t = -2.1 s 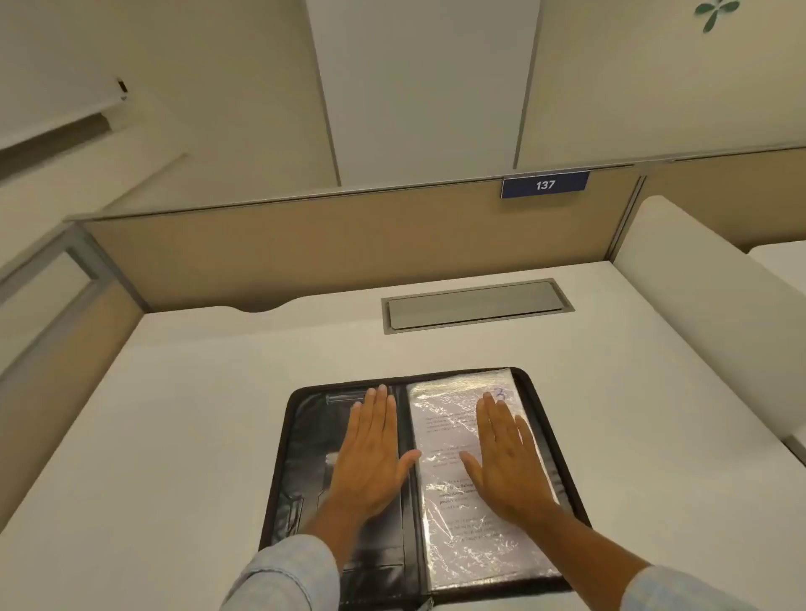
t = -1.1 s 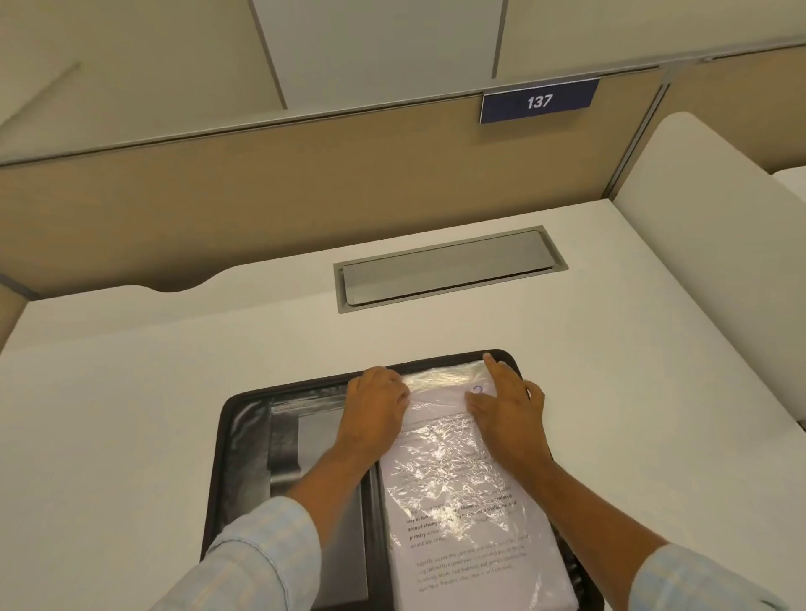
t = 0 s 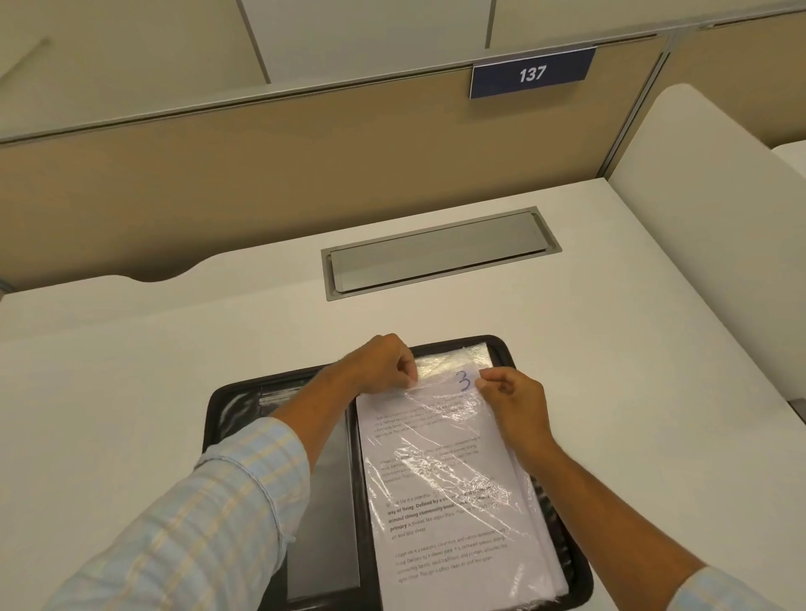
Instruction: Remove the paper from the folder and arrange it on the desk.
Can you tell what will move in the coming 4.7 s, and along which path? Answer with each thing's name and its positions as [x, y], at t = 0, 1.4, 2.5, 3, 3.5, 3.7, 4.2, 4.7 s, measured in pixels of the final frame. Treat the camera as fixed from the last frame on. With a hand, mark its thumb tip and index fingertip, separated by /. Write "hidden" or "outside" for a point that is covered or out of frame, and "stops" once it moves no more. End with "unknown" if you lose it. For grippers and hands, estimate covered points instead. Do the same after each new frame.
printed sheet marked 3: [453, 479] [410, 311] [253, 335] [135, 380] [88, 369] [90, 369] [80, 369] [70, 370]
left hand: [410, 384]/[413, 380] [351, 313]/[350, 309] [179, 353]/[186, 349] [49, 403]/[58, 398] [10, 386]/[18, 383] [17, 380]/[14, 380] [45, 386]/[19, 379] [138, 422]/[115, 396]
right hand: [480, 382]/[479, 376] [455, 275]/[449, 277] [308, 344]/[306, 346] [180, 384]/[171, 388] [130, 369]/[123, 377] [123, 369]/[119, 375] [116, 390]/[135, 368] [186, 440]/[206, 383]

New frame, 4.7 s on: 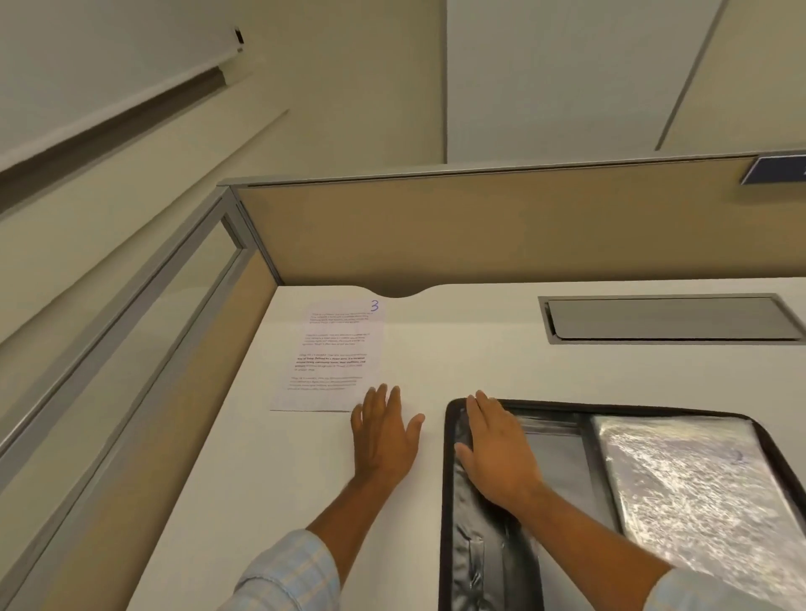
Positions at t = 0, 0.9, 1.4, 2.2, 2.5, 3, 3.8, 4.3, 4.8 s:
printed sheet marked 2: [703, 527] [703, 527] [703, 527] [703, 527] [703, 527] [703, 527] [703, 527] [703, 527] [726, 577]
clear plastic sleeve: [699, 517] [699, 517] [697, 548] [585, 517] [544, 522] [527, 529] [544, 533] stops
left hand: [417, 409]/[392, 383] [710, 606]/[665, 524] [734, 605]/[678, 540] [616, 530]/[615, 517] [530, 523]/[521, 503] [480, 522]/[468, 484] [692, 498]/[668, 437] [677, 485]/[657, 438] [661, 435]/[673, 452]
right hand: [457, 436]/[475, 390] outside [781, 593]/outside [705, 585]/[685, 547] [710, 607]/[704, 559] [702, 610]/[700, 564] [760, 518]/[759, 487] [762, 469]/[770, 452] [778, 464]/[762, 473]

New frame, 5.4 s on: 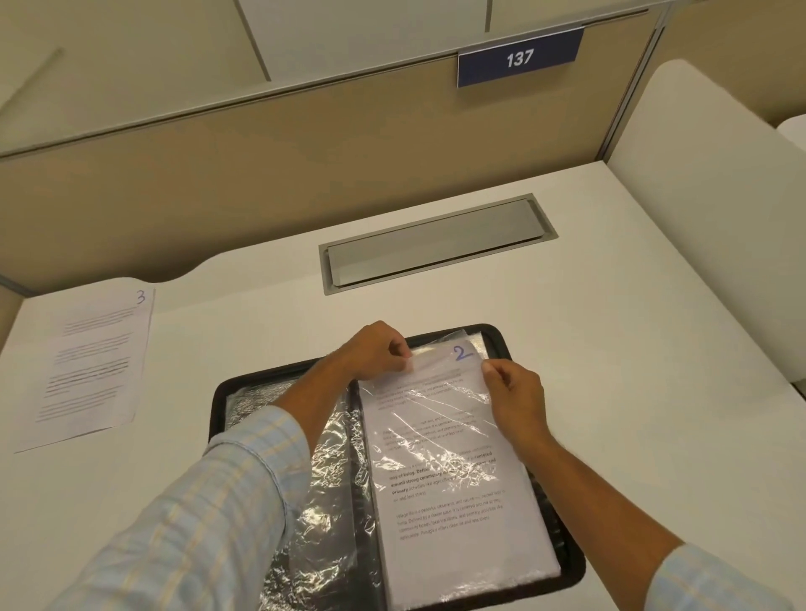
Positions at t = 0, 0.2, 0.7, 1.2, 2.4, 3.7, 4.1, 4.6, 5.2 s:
printed sheet marked 2: [451, 460] [443, 428] [418, 345] [399, 297] [223, 371] [85, 389] stops
left hand: [406, 366]/[405, 364] [404, 340]/[402, 341] [388, 272]/[390, 275] [352, 296]/[355, 292] [157, 371]/[163, 368] [32, 396]/[34, 401] [32, 397]/[15, 393] [92, 401]/[67, 378] [226, 468]/[204, 422]
right hand: [488, 362]/[476, 371] [490, 355]/[483, 355] [459, 308]/[461, 305] [446, 263]/[442, 265] [293, 368]/[293, 369] [129, 375]/[133, 381] [124, 381]/[142, 377] [132, 416]/[149, 368] [277, 478]/[309, 426]

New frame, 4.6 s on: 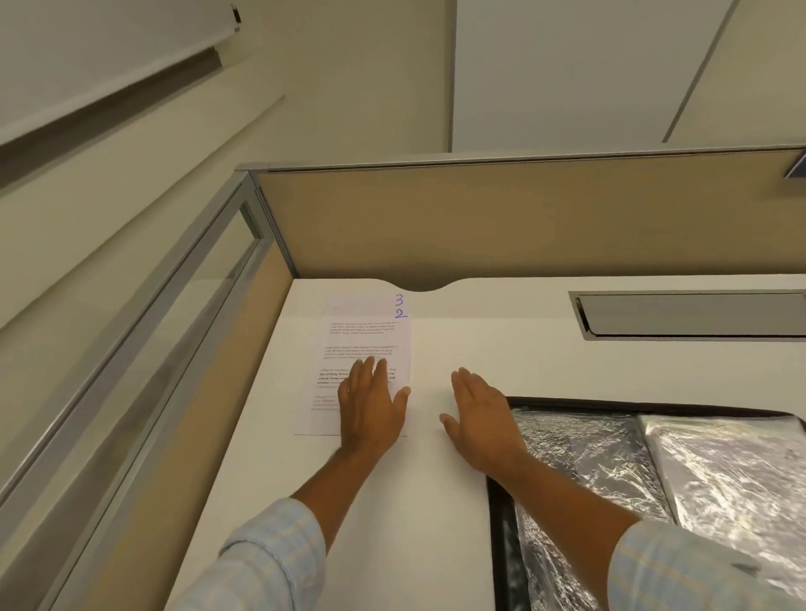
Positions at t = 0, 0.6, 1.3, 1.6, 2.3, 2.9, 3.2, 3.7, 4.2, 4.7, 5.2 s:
clear plastic sleeve: [737, 498] [737, 498] [737, 498] [706, 531] [621, 487] [559, 519] [568, 525] [571, 530] [586, 535] stops
left hand: [406, 384]/[378, 356] [552, 488]/[520, 434] [610, 589]/[571, 516] [608, 587]/[568, 516] [693, 540]/[670, 520] [544, 552]/[528, 531] [536, 559]/[518, 540] [530, 538]/[532, 529] [633, 510]/[626, 484] [694, 445]/[685, 429] [732, 418]/[721, 436]
right hand: [444, 408]/[459, 367] [603, 516]/[625, 470] outside outside outside/[692, 580] outside/[680, 589] outside/[647, 601] outside/[678, 590] [777, 547]/[773, 512] outside/[800, 460] outside/[803, 481]

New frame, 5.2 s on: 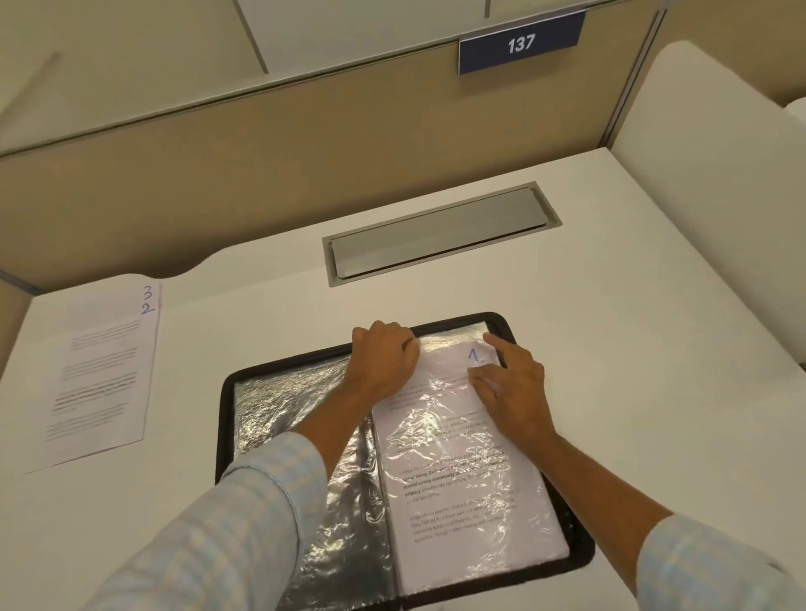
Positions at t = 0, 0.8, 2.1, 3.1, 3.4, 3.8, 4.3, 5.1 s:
printed sheet marked 1: [463, 460] [459, 452] [417, 286] [332, 281] [285, 348] [192, 395] [102, 404] [102, 401]
left hand: [410, 338]/[410, 355] [417, 343]/[419, 344] [372, 278]/[356, 269] [269, 293]/[274, 288] [225, 352]/[232, 346] [130, 404]/[135, 398] [29, 421]/[33, 414] [35, 411]/[27, 412]
right hand: [474, 377]/[471, 376] [478, 371]/[502, 335] [463, 263]/[457, 263] [401, 301]/[392, 296] [351, 360]/[338, 358] [259, 403]/[247, 402] [162, 404]/[158, 403] [147, 398]/[157, 395]

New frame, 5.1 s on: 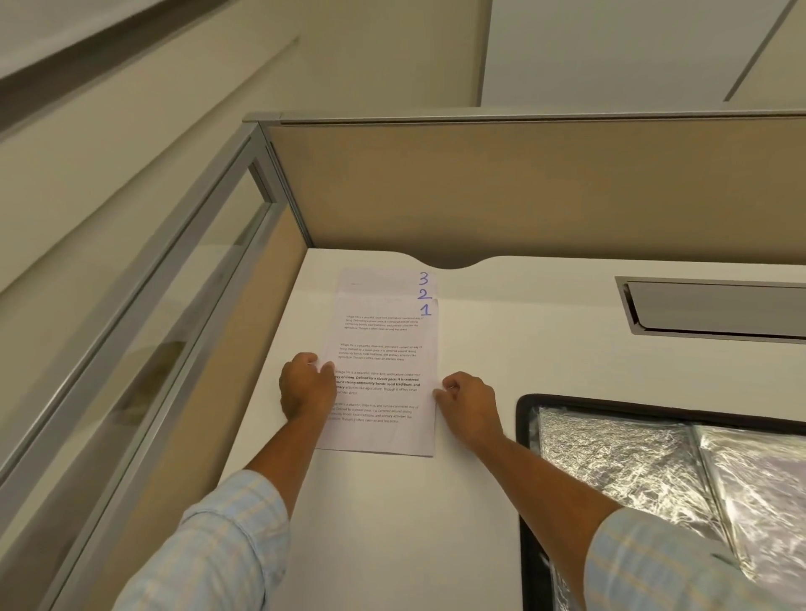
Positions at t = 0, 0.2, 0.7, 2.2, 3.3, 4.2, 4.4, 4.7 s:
clear plastic sleeve: [759, 510] [759, 510] [759, 510] outside [616, 545] [607, 548] [618, 558] [618, 558]
left hand: [328, 364]/[314, 360] [337, 370]/[322, 363] [436, 416]/[420, 395] [657, 608]/[631, 544] [647, 562]/[635, 529] [563, 561]/[569, 520] [616, 560]/[612, 515] [714, 556]/[692, 502]
right hand: [441, 390]/[445, 390] [446, 398]/[451, 391] [515, 441]/[529, 406] outside outside outside outside outside

